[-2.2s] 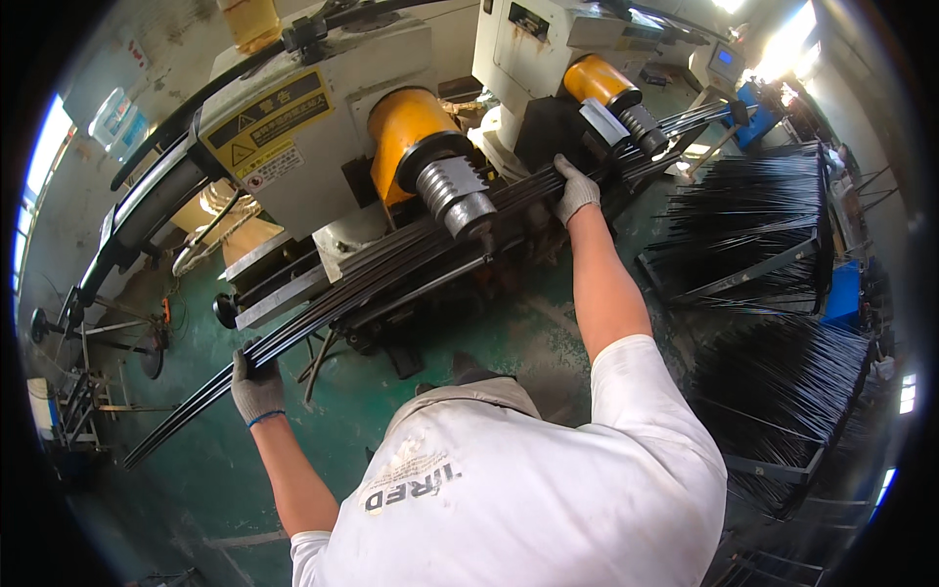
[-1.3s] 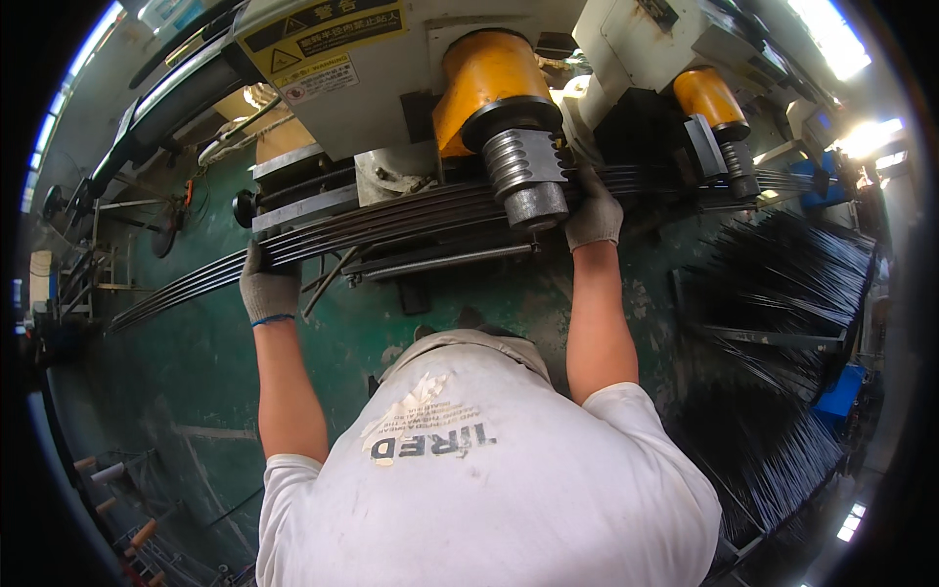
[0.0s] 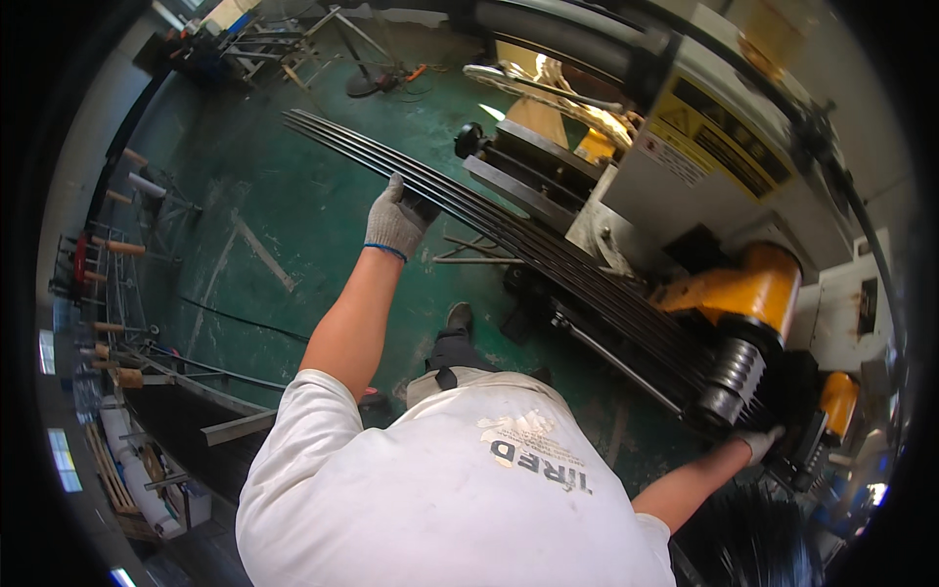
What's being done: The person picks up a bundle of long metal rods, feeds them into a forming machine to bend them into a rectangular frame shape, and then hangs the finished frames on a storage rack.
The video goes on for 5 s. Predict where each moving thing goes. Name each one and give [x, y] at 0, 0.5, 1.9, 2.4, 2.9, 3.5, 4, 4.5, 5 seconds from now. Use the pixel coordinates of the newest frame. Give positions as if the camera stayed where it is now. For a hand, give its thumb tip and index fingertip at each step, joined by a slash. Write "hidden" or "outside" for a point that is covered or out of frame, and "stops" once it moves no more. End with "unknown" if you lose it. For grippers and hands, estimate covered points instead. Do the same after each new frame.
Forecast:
bundle of long black metal rods: [697, 367] [626, 315] [674, 360] [684, 380] [653, 383] [733, 388] [739, 377] [737, 358] [743, 378]
left hand: [396, 173]/[416, 170] [288, 122]/[299, 118] [294, 113]/[311, 115] [378, 178]/[390, 178] [562, 317]/[570, 320] [530, 318]/[542, 320] [485, 217]/[505, 221] [502, 155]/[489, 129] [785, 12]/[758, 26]
right hand: [776, 421]/[766, 415] [643, 468]/[634, 466] [597, 436]/[595, 438] [611, 463]/[610, 466] [653, 441]/[645, 443] [786, 410]/[786, 398] [785, 405]/[785, 399] [782, 392]/[779, 387] [780, 391]/[778, 385]

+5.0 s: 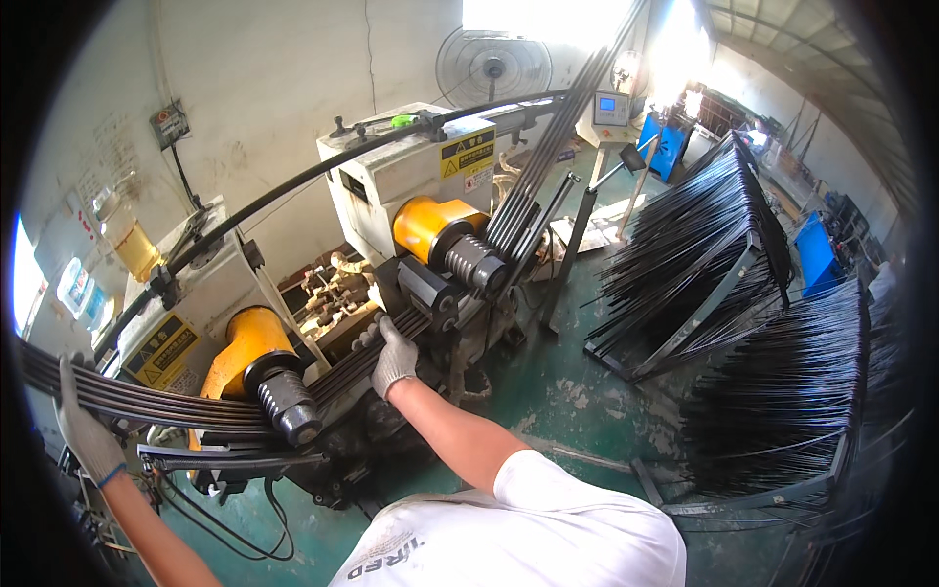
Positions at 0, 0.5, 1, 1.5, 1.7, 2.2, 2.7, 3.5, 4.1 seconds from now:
bundle of long black metal rods: [367, 358] [362, 359] [365, 358] [374, 350] [368, 353] [366, 353] [371, 364] [364, 364] [470, 412]
left hand: [63, 361]/[78, 353] [151, 243]/[149, 219] [157, 245]/[154, 222] [147, 191]/[147, 181] [137, 192]/[139, 183] [106, 204]/[118, 196] [101, 285]/[102, 263] [78, 329]/[82, 308] [148, 451]/[153, 426]
right hand: [384, 316]/[378, 318] [381, 317]/[374, 321] [384, 317]/[376, 319] [386, 314]/[378, 317] [380, 316]/[373, 319] [378, 319]/[371, 323] [378, 334]/[375, 335] [372, 341]/[367, 338] [468, 399]/[466, 395]

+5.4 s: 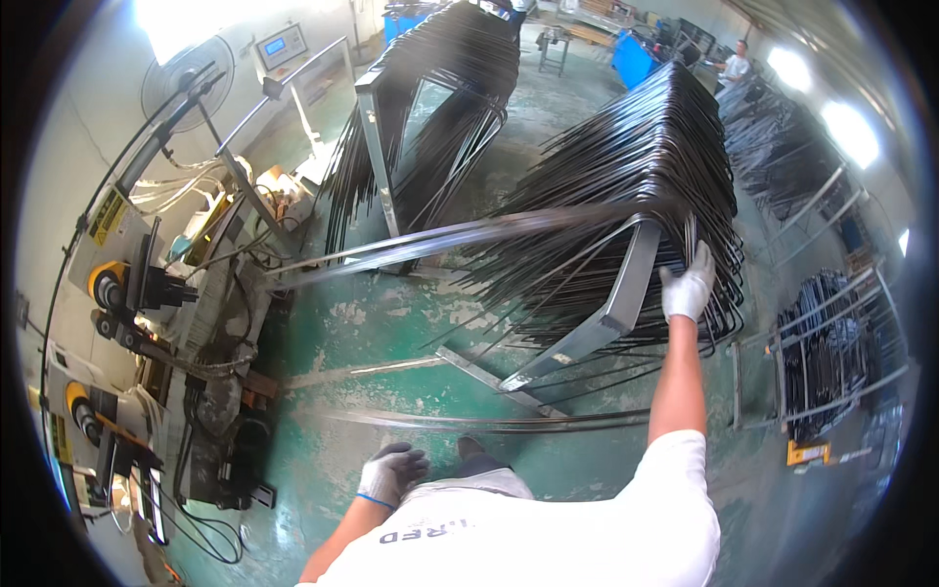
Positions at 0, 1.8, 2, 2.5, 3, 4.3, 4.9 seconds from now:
bundle of long black metal rods: hidden hidden outside outside outside [321, 530] [232, 441]
left hand: [399, 454]/[400, 443] outside outside outside outside outside outside
right hand: [672, 267]/[701, 243] outside outside outside outside [304, 454]/[302, 450] [244, 418]/[245, 421]

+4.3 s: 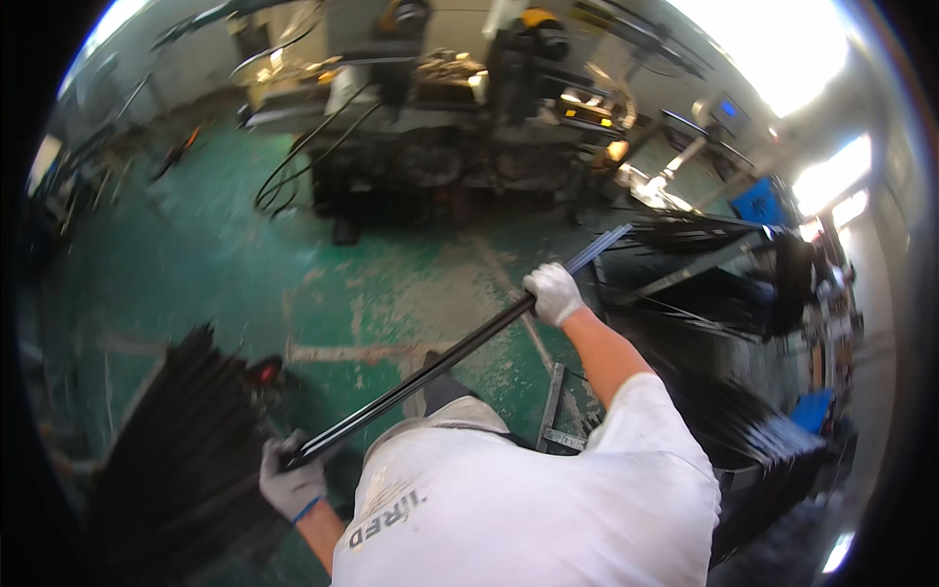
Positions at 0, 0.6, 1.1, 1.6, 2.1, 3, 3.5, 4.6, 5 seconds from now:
bundle of long black metal rods: [477, 338] [599, 154] [522, 91] [429, 42] [428, 7] [448, 37] [443, 31] [396, 44] [448, 132]
left hand: [268, 446]/[272, 452] [284, 240]/[291, 238] [206, 132]/[214, 124] [259, 93]/[269, 93] [237, 79]/[244, 79] [278, 72]/[287, 71] [258, 80]/[267, 80] [264, 91]/[280, 90] [223, 116]/[235, 117]
right hand: [529, 294]/[534, 291] [528, 221]/[523, 221] [556, 148]/[549, 148] [467, 100]/[472, 93] [460, 71]/[469, 70] [486, 55]/[494, 63] [495, 59]/[498, 67] [465, 58]/[458, 64] [532, 81]/[529, 95]

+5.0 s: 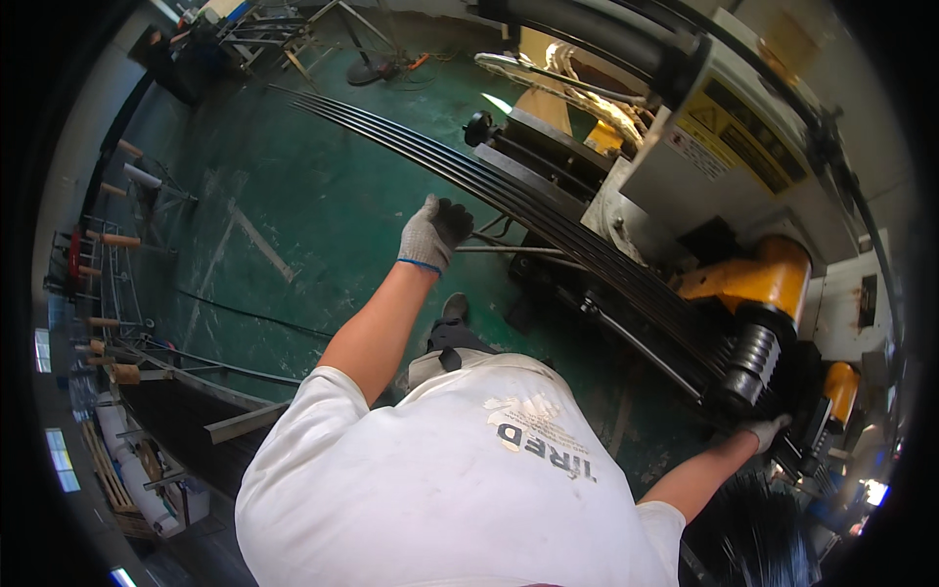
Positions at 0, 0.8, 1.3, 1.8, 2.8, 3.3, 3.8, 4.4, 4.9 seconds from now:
bundle of long black metal rods: [682, 332] [389, 114] [325, 66] [274, 45] [705, 308] [764, 382] stops
left hand: [426, 195]/[446, 200] [264, 95]/[270, 100] [279, 96]/[283, 93] [300, 106]/[311, 103] [409, 191]/[425, 197] [572, 300]/[581, 306] [565, 293]/[573, 298] [512, 283]/[518, 288] [471, 155]/[502, 161]
right hand: [777, 412]/[764, 410] [596, 448]/[608, 457] [597, 427]/[594, 442] [589, 391]/[593, 396] [589, 436]/[582, 439] [657, 462]/[653, 464] [701, 413]/[700, 407] [782, 368]/[782, 365] [781, 367]/[782, 365]

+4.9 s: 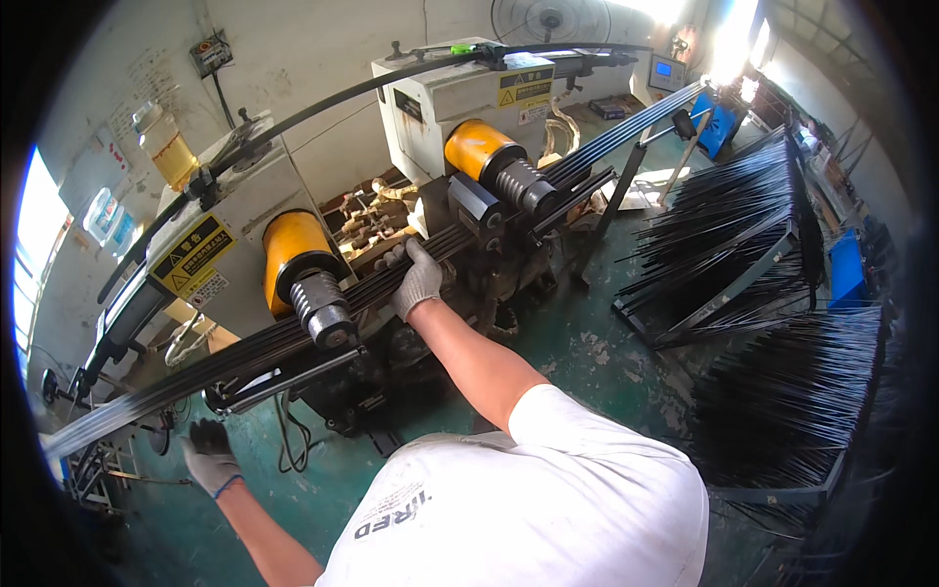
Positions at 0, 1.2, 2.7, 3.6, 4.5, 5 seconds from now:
bundle of long black metal rods: [402, 274] [405, 267] [412, 258] [424, 266] [460, 286] [705, 390]
left hand: [185, 424]/[200, 408] [211, 81]/[216, 84] [179, 117]/[192, 104] [145, 161]/[158, 144] [104, 259]/[119, 217] [314, 444]/[312, 418]
right hand: [421, 236]/[415, 237] [411, 240]/[406, 241] [432, 234]/[428, 231] [435, 248]/[431, 246] [456, 264]/[455, 263] [680, 347]/[672, 356]

